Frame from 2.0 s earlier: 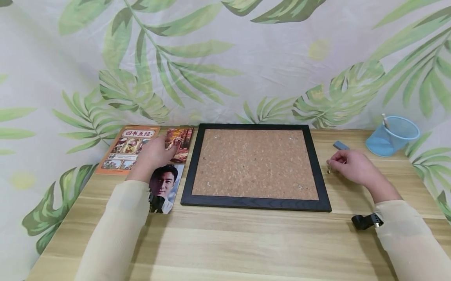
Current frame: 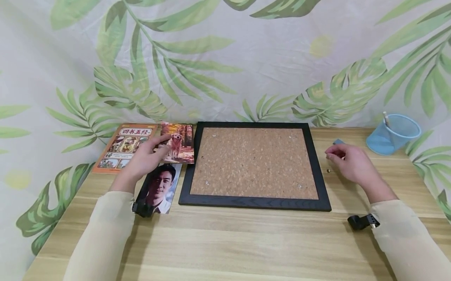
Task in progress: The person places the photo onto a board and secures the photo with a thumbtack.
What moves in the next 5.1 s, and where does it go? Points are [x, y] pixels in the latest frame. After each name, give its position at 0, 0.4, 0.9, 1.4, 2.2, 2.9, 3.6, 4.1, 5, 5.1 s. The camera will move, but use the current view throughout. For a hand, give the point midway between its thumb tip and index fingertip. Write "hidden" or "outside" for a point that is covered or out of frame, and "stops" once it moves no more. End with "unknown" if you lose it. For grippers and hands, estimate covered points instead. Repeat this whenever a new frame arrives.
dog photo: [177, 144] [190, 147] [203, 151] [217, 154] [229, 159] stops
metal thumbtack: [326, 157] [321, 156] [310, 154] [296, 151] [274, 149] [251, 144] [236, 142] [232, 141] stops
left hand: [164, 139] [176, 145] [189, 149] [202, 151] [216, 156] stops
right hand: [317, 153] [311, 152] [300, 150] [286, 149] [266, 149] [243, 143] [228, 141] [224, 141] stops

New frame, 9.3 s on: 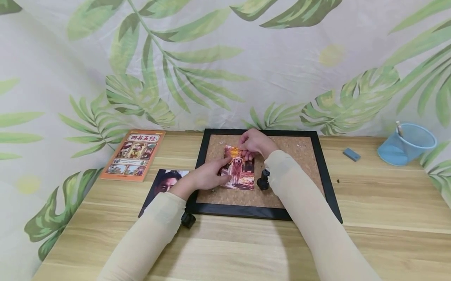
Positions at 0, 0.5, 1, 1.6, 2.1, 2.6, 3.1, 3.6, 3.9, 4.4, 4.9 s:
man's portrait photo: [162, 185] [162, 185] [162, 185] [162, 185] [165, 197] [165, 197] [160, 193] [169, 185] [190, 183] [229, 177] [261, 174]
left hand: [224, 165] [224, 165] [220, 165] [168, 169] [157, 183] [154, 181] [149, 173] [157, 168] [174, 165] [210, 163] [243, 159]
right hand: [231, 148] [231, 147] [241, 145] [281, 155] [318, 165] [328, 178] [327, 179] [327, 179] [328, 178] [330, 174] [329, 172]

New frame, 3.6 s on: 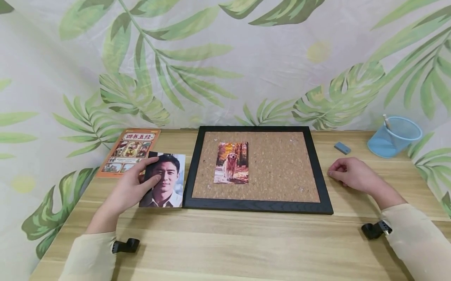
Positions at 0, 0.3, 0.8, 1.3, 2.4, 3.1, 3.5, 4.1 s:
man's portrait photo: [163, 180] [183, 178] [221, 171] [252, 167] [273, 164] stops
metal thumbtack: [328, 173] [329, 173] [330, 168] [330, 166] [301, 155] [277, 147] [271, 145] [270, 144]
left hand: [153, 166] [169, 162] [204, 159] [237, 155] [256, 155] stops
right hand: [319, 173] [320, 172] [321, 168] [320, 166] [292, 156] [267, 146] [262, 145] [261, 145]

